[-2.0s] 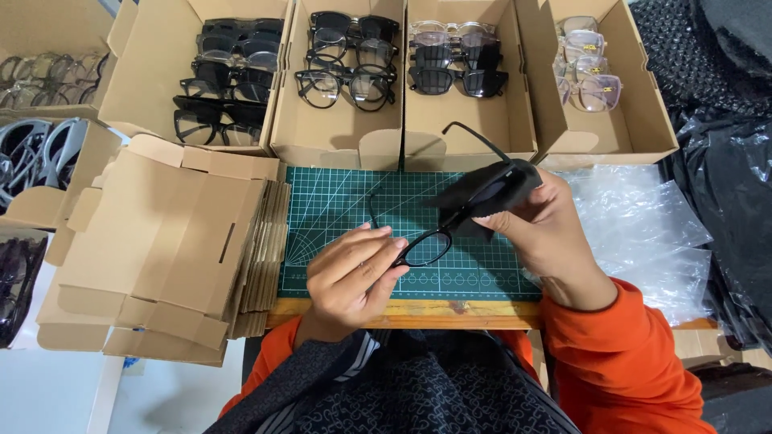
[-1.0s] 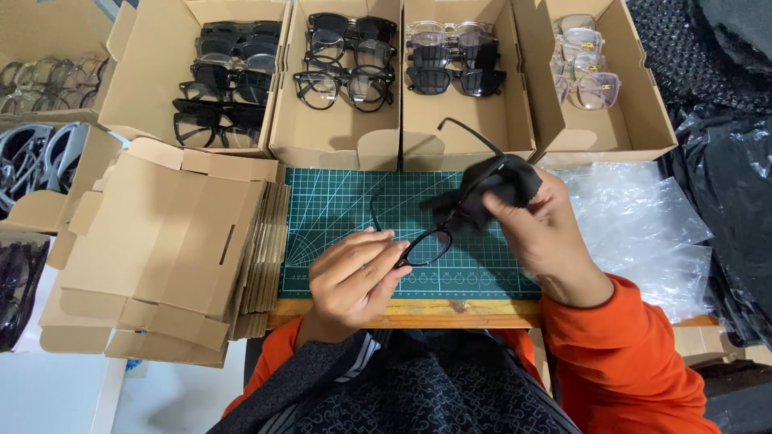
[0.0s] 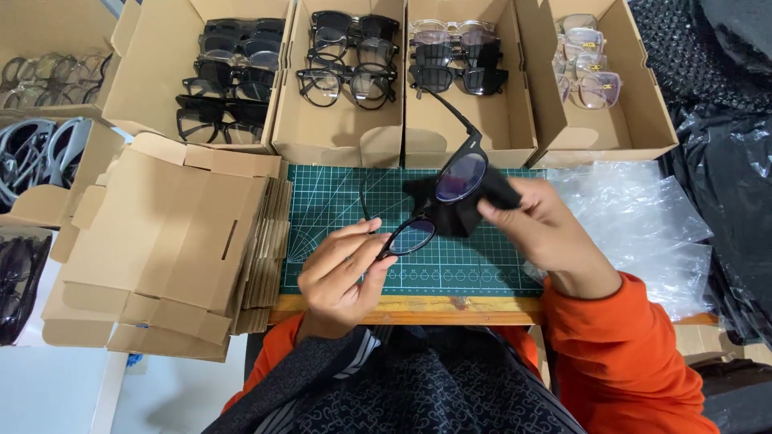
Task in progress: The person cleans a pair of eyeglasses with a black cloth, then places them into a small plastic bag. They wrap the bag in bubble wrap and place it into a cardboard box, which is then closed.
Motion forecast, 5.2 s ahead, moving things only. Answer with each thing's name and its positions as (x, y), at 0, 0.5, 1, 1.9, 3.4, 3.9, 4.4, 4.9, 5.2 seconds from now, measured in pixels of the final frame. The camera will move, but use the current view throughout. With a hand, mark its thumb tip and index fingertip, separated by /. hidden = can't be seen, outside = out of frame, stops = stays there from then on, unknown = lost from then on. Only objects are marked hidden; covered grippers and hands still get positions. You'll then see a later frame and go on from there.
black round-frame eyeglasses: (431, 207) (454, 222) (461, 222) (459, 226) (445, 222) (446, 218) (458, 213) (471, 237) (469, 234)
black cleaning cloth: (464, 203) (433, 230) (440, 234) (440, 238) (432, 245) (434, 246) (449, 237) (458, 253) (458, 251)
left hand: (391, 256)/(391, 243) (412, 267)/(414, 256) (415, 264)/(419, 255) (421, 268)/(423, 260) (416, 261)/(423, 261) (413, 261)/(419, 255) (413, 256)/(413, 243) (412, 265)/(416, 251) (415, 265)/(417, 251)
right hand: (472, 199)/(472, 222) (417, 266)/(412, 242) (419, 269)/(420, 241) (419, 272)/(416, 236) (425, 265)/(423, 257) (422, 262)/(430, 260) (428, 247)/(418, 239) (450, 248)/(455, 258) (444, 249)/(449, 259)

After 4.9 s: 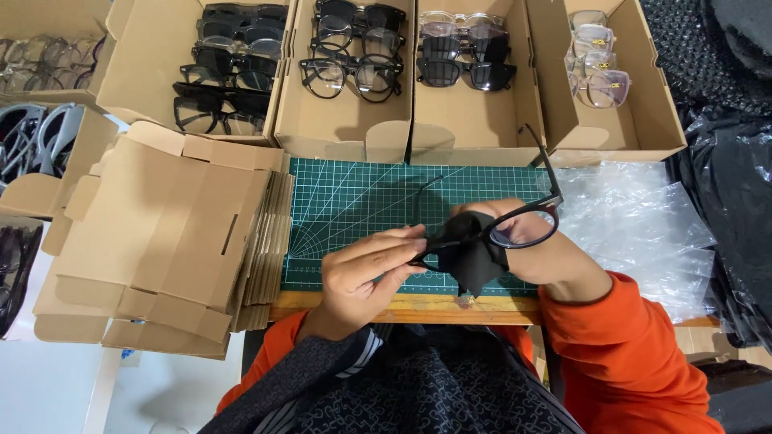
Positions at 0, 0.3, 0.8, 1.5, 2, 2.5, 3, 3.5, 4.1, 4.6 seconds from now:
black round-frame eyeglasses: (482, 235) (481, 232) (494, 241) (437, 245) (423, 223) (409, 197) (424, 209) (424, 196) (442, 248) (437, 253)
black cleaning cloth: (470, 251) (471, 249) (463, 255) (435, 236) (452, 229) (464, 226) stops
left hand: (420, 262)/(424, 248) (423, 262)/(426, 248) (437, 287)/(424, 230) (391, 243)/(389, 231) (361, 226)/(356, 215) (361, 231)/(360, 222) (380, 245)/(381, 240) (355, 235)/(353, 225) (368, 237)/(343, 204) (356, 226)/(345, 187)
right hand: (462, 246)/(465, 256) (456, 247)/(460, 257) (451, 260)/(467, 255) (451, 243)/(442, 239) (458, 226)/(448, 230) (486, 230)/(467, 195) (477, 191)/(493, 167) (499, 190)/(499, 188) (506, 177)/(525, 142) (500, 188)/(495, 163)

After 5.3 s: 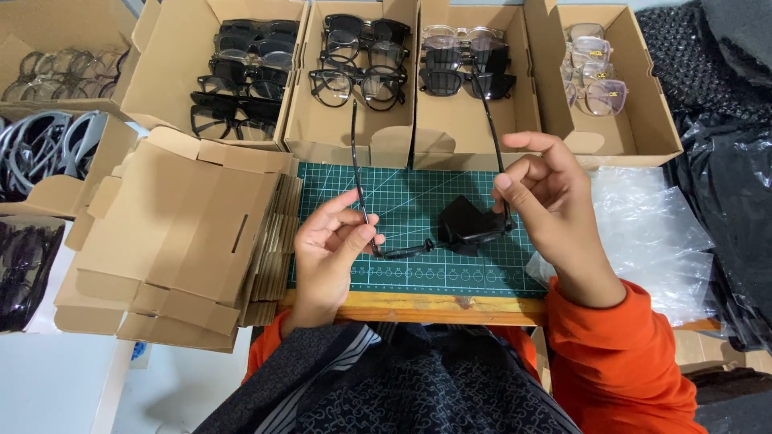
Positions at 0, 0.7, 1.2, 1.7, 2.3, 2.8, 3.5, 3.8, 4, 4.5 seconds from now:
black round-frame eyeglasses: (438, 245) (431, 199) (434, 216) (444, 219) (469, 242) (638, 208) (583, 235) (518, 282) (588, 314) (537, 159)
small clear plastic bag: hidden hidden hidden hidden hidden (603, 250) (572, 239) (498, 220) (460, 251) (434, 260)
left hand: (369, 228)/(355, 190) (377, 236)/(378, 236) (386, 241)/(387, 244) (419, 247)/(422, 252) (443, 234)/(449, 237) (571, 279)/(580, 238) (547, 210)/(526, 173) (504, 220)/(495, 173) (455, 222)/(463, 189) (461, 245)/(447, 218)
right hand: (498, 176)/(505, 141) (497, 180)/(475, 172) (469, 200)/(434, 198) (461, 217)/(440, 201) (471, 254)/(459, 214) (659, 224)/(682, 184) (598, 254)/(624, 199) (545, 311)/(545, 240) (606, 334)/(611, 229) (541, 187)/(595, 93)

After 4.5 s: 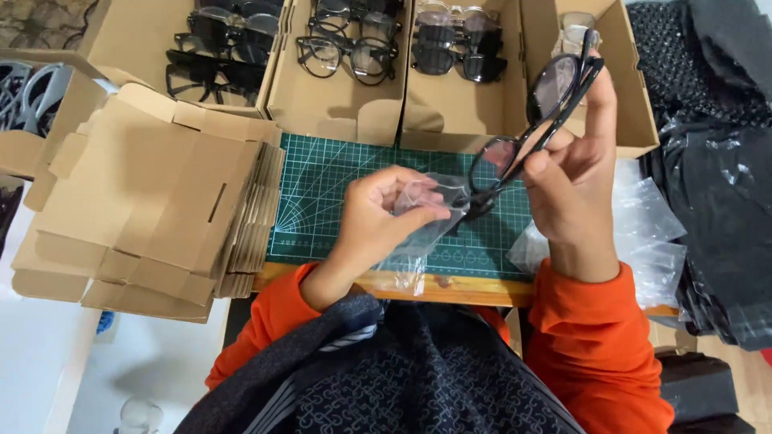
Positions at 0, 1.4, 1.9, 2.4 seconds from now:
black round-frame eyeglasses: (528, 130) (421, 234) (429, 239) (427, 246)
small clear plastic bag: (420, 229) (416, 230) (423, 233) (425, 249)
left hand: (448, 215)/(435, 188) (435, 189)/(423, 154) (411, 184)/(418, 169) (398, 178)/(401, 172)
right hand: (531, 157)/(590, 65) (438, 192)/(439, 175) (447, 194)/(427, 196) (439, 204)/(421, 194)

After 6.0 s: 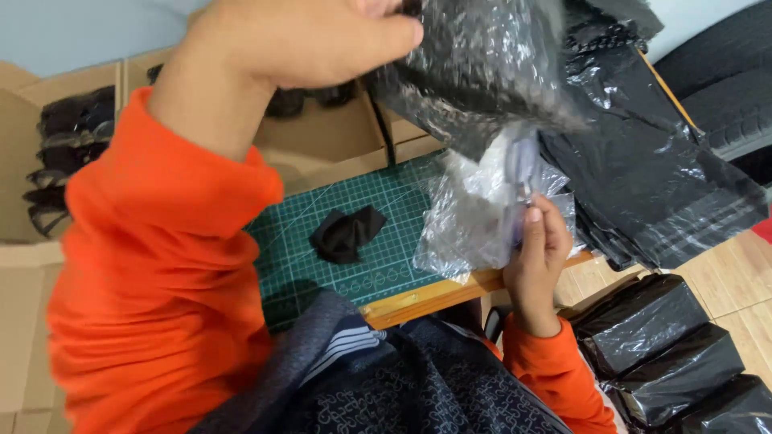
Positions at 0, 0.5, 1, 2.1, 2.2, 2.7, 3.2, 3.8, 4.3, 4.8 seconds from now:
black round-frame eyeglasses: (520, 199) (555, 210) (519, 206) (324, 293) (323, 294) (316, 304) hidden hidden hidden hidden
small clear plastic bag: (520, 190) (561, 195) (522, 195) (324, 294) (323, 295) (316, 304) (315, 273) (308, 277) hidden hidden
black bubble wrap sheet: (476, 66) (331, 264) (265, 221) (312, 219) (313, 219) (301, 217) (303, 220) (307, 228) (303, 236) (310, 237)
left hand: (404, 31)/(358, 28) (259, 252)/(324, 188) (244, 339)/(181, 268) (307, 335)/(297, 299) (304, 331)/(298, 299) (285, 326)/(291, 313) (281, 303)/(276, 285) (284, 298)/(294, 299) (286, 335)/(288, 304) (277, 300)/(245, 271)
right hand: (536, 212)/(520, 195) (562, 219)/(552, 209) (532, 220)/(520, 213) (343, 271)/(341, 267) (342, 294)/(345, 286) (355, 314)/(346, 297) (363, 271)/(360, 230) (366, 281)/(340, 290) (356, 304)/(345, 282) (357, 273)/(369, 245)

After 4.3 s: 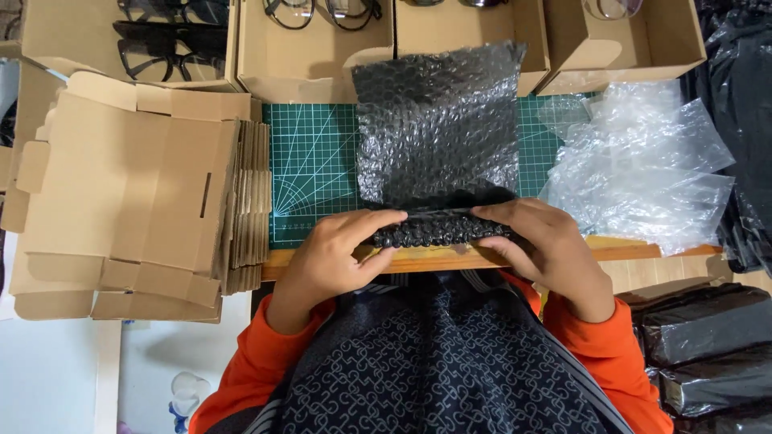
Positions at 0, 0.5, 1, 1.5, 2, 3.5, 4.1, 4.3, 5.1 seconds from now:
black bubble wrap sheet: (438, 151) (439, 155) (443, 155) (429, 186) (426, 189) (380, 218) (370, 211) (371, 187) hidden
flat unfolded cardboard box: (127, 199) (127, 199) (127, 199) (127, 199) (127, 199) (127, 199) (127, 199) (127, 199) (340, 153)
left hand: (390, 250)/(404, 220) (388, 213)/(366, 173) (408, 247)/(403, 199) (383, 237)/(378, 216) (380, 221)/(348, 191) (374, 246)/(367, 221) (370, 235)/(318, 199) (246, 234)/(194, 213) (333, 278)/(333, 270)
right hand: (481, 238)/(474, 212) (472, 207)/(495, 180) (466, 196)/(461, 195) (462, 228)/(465, 207) (461, 205)/(495, 194) (396, 205)/(406, 203) (399, 238)/(373, 213) (410, 214)/(395, 186) (489, 176)/(489, 138)

